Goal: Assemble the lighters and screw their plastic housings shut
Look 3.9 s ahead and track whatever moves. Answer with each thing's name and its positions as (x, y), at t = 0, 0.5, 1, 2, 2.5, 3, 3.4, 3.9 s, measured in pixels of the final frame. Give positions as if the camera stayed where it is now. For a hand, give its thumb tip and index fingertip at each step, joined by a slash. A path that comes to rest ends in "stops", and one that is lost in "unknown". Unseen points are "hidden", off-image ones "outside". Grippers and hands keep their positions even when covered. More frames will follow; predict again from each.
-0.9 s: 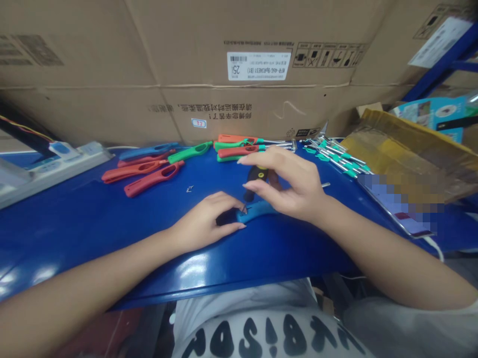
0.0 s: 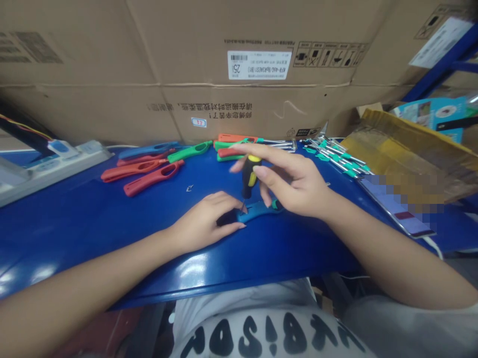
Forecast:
black and yellow screwdriver: (250, 176) (250, 179) (250, 183) (251, 178) (254, 180) (248, 177) (248, 180) (261, 179)
right hand: (258, 170)/(233, 154) (247, 182)/(233, 165) (246, 189)/(230, 171) (246, 187)/(234, 162) (247, 187)/(236, 169) (253, 175)/(228, 156) (251, 180)/(227, 162) (241, 193)/(244, 170)

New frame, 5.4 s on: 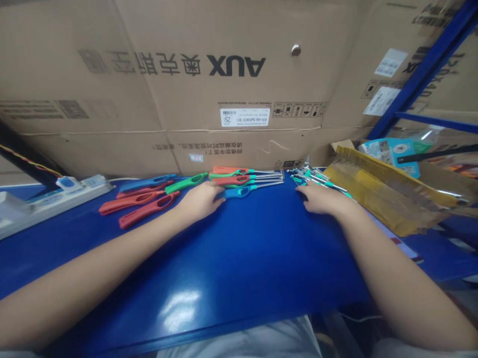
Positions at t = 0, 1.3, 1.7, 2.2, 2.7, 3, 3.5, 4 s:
green lighter housing half: (186, 183) (192, 180) (203, 184) (233, 228) (237, 219) (241, 246) stops
left hand: (224, 198)/(224, 195) (185, 186)/(192, 176) (195, 192)/(201, 182) (229, 234)/(238, 220) (225, 230)/(228, 206) (229, 233)/(232, 212) (231, 244)/(237, 236) (226, 237)/(233, 233)
right hand: (307, 203)/(297, 195) (265, 205)/(257, 202) (262, 204)/(255, 205) (252, 235)/(254, 233) (263, 206)/(264, 211) (261, 231)/(270, 232) (293, 181)/(297, 186) (320, 191)/(320, 189)

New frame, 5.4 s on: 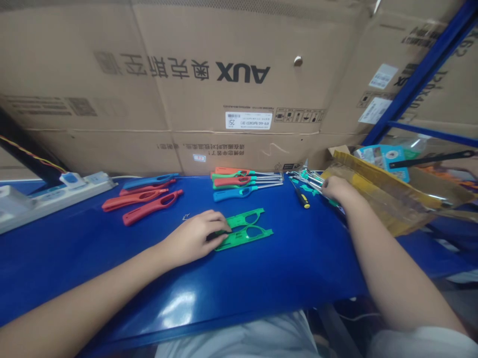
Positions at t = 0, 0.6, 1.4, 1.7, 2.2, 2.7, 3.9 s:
green lighter housing half: (243, 237) (243, 237) (243, 237) (243, 237) (228, 230) (224, 227) (240, 227)
metal nozzle tube with teal collar and wires: (317, 183) (322, 162) (257, 205) (253, 209) (249, 224) (241, 234) (254, 213)
left hand: (227, 234)/(233, 234) (226, 235)/(232, 234) (223, 227)/(227, 225) (229, 228)/(226, 207) (234, 236)/(238, 222) (232, 238)/(242, 235) (234, 234)/(236, 218)
right hand: (323, 193)/(321, 192) (322, 171)/(322, 171) (262, 210)/(249, 199) (262, 214)/(248, 205) (251, 227)/(246, 222) (250, 231)/(246, 230) (261, 217)/(247, 209)

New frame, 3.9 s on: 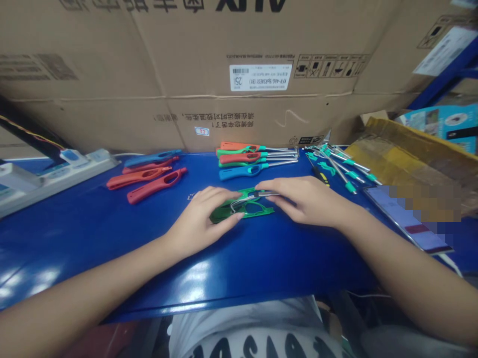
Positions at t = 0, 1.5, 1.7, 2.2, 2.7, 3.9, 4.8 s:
green lighter housing half: (247, 211) (231, 221) (232, 221) (247, 211) stops
metal nozzle tube with teal collar and wires: (264, 194) (248, 216) (248, 214) (266, 194) (267, 190) (275, 209) (274, 210)
left hand: (241, 216)/(243, 199) (246, 225)/(248, 220) (244, 226)/(249, 213) (236, 217)/(245, 201) (239, 222)/(248, 200) (238, 211)/(242, 208) (238, 212)/(241, 210)
right hand: (272, 199)/(256, 189) (256, 217)/(250, 212) (260, 212)/(244, 208) (272, 197)/(260, 195) (274, 194)/(262, 192) (275, 212)/(266, 215) (276, 208)/(275, 214)

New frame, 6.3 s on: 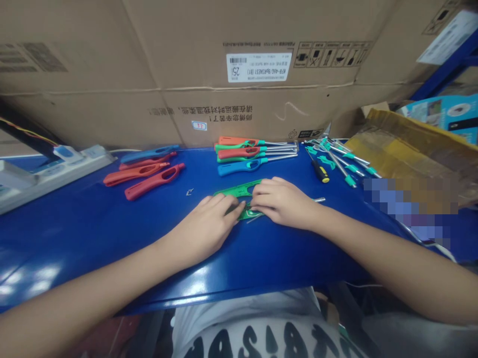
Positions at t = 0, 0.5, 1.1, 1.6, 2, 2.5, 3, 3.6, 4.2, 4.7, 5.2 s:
metal nozzle tube with teal collar and wires: (317, 201) (277, 208) (277, 202) (276, 205) (314, 193) (315, 192) (319, 197) (322, 201) (295, 206) stops
right hand: (252, 207)/(255, 210) (258, 206)/(256, 208) (266, 207)/(264, 207) (266, 209)/(263, 214) (256, 203)/(256, 205) (258, 204)/(259, 207) (258, 205)/(259, 209) (257, 207)/(258, 209) (265, 194)/(255, 188) (327, 163)/(326, 161) unknown

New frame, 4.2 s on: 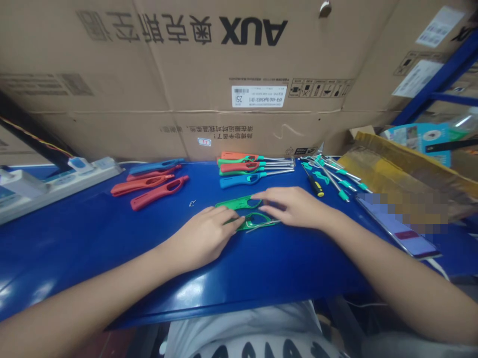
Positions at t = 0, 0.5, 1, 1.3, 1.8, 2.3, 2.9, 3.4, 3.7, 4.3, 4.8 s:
green lighter housing half: (252, 222) (249, 222) (248, 222) (250, 222) (248, 222) (248, 222) (247, 221) (247, 222) (247, 222) (240, 224) (237, 224)
small teal plastic trigger: hidden hidden hidden (292, 181) (281, 197) (279, 196) (279, 196) (279, 200) (262, 199) (249, 218) (248, 220)
right hand: (264, 206)/(255, 200) (321, 178)/(321, 176) unknown

